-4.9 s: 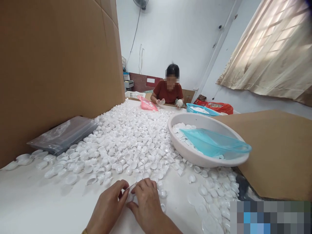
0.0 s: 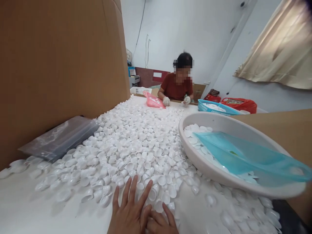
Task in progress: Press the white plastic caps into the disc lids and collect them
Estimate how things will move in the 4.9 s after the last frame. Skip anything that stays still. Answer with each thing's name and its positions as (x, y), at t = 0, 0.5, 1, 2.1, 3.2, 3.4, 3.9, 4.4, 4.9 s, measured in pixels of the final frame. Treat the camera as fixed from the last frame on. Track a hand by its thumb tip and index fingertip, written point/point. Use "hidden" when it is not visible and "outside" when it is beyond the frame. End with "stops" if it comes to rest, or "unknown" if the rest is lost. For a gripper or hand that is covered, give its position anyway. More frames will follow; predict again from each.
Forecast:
left hand: (145, 203)/(151, 184) (128, 223)/(132, 197) (81, 215)/(81, 193) (150, 231)/(153, 216) (108, 209)/(109, 196) (117, 224)/(121, 213) outside outside outside

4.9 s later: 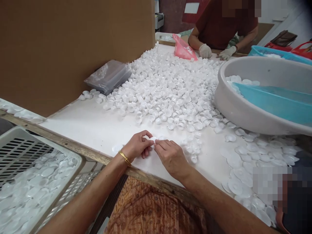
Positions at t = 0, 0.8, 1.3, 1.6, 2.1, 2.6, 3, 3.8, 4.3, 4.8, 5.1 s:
white disc lid: (153, 140) (139, 146) (130, 150) stops
white disc lid: hidden hidden (230, 166) (168, 147) hidden hidden hidden (140, 150) stops
white disc lid: hidden hidden hidden hidden hidden (226, 177) (226, 177) (218, 165) (172, 148) (169, 150) (167, 154)
left hand: (156, 142)/(153, 139) (149, 143)/(149, 135) (157, 144)/(160, 136) (158, 147)/(163, 143) (169, 129)/(172, 119) (172, 132)/(181, 118) (173, 132)/(179, 120) (177, 147)/(180, 146) (164, 147)/(168, 144) (165, 149)/(168, 146) (163, 154)/(165, 150)
right hand: (158, 149)/(154, 148) (236, 186)/(234, 175) (231, 169)/(224, 164) (170, 149)/(169, 144) (166, 149)/(166, 146) (169, 151)/(167, 142) (177, 158)/(174, 145) (220, 168)/(220, 168) (178, 151)/(178, 152) (174, 157)/(173, 157) (173, 161)/(170, 161)

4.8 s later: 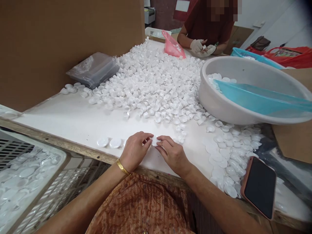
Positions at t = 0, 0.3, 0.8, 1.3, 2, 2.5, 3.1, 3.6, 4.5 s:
white disc lid: (155, 141) (153, 145) hidden hidden hidden (134, 145) stops
white disc lid: hidden hidden hidden hidden (218, 150) (187, 144) (166, 146) hidden hidden
left hand: (150, 140)/(154, 137) (149, 145)/(151, 142) (168, 124)/(171, 113) (173, 128)/(176, 117) (162, 130)/(165, 119) (164, 147)/(166, 142) (165, 133)/(170, 129) (174, 137)/(186, 126) (173, 130)/(177, 122)
right hand: (159, 147)/(157, 147) (158, 150)/(155, 151) (166, 153)/(166, 155) (188, 143)/(188, 145) (211, 149)/(212, 145) (197, 143)/(187, 145) (166, 145)/(167, 144) (170, 151)/(169, 144) (162, 154)/(164, 145)

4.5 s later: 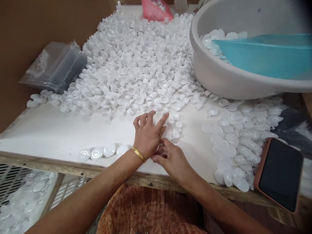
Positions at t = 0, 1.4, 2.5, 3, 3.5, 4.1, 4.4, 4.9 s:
white disc lid: hidden (230, 142) (155, 150) (169, 157) (173, 154) (160, 154) (150, 155) (150, 155)
white disc lid: hidden hidden hidden hidden hidden hidden (217, 132) (208, 128)
left hand: (163, 126)/(167, 114) (176, 151)/(179, 145) (145, 145)/(152, 139) (168, 132)/(173, 115) (175, 138)/(184, 121) (169, 130)/(170, 113) (164, 117)/(163, 100) (175, 133)/(178, 116)
right hand: (153, 157)/(154, 146) (222, 141)/(220, 133) (164, 162)/(153, 159) (165, 155)/(168, 154) (172, 153)/(173, 151) (190, 148)/(196, 144) (212, 133)/(212, 123) (213, 125)/(209, 126)

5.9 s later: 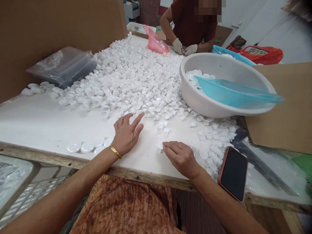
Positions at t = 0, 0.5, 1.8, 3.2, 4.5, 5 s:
white disc lid: (161, 146) hidden (119, 153) hidden hidden hidden
bunch of capped white lids: hidden hidden hidden (85, 148) (97, 139) (109, 134)
left hand: (142, 125)/(143, 114) (167, 128)/(171, 119) (113, 128)/(118, 119) (76, 148)/(80, 134) (94, 143)/(99, 127) (105, 138)/(104, 118)
right hand: (168, 151)/(163, 151) (168, 153)/(161, 152) (157, 160)/(154, 152) (98, 155)/(89, 143) (98, 147)/(92, 133) (106, 147)/(108, 122)

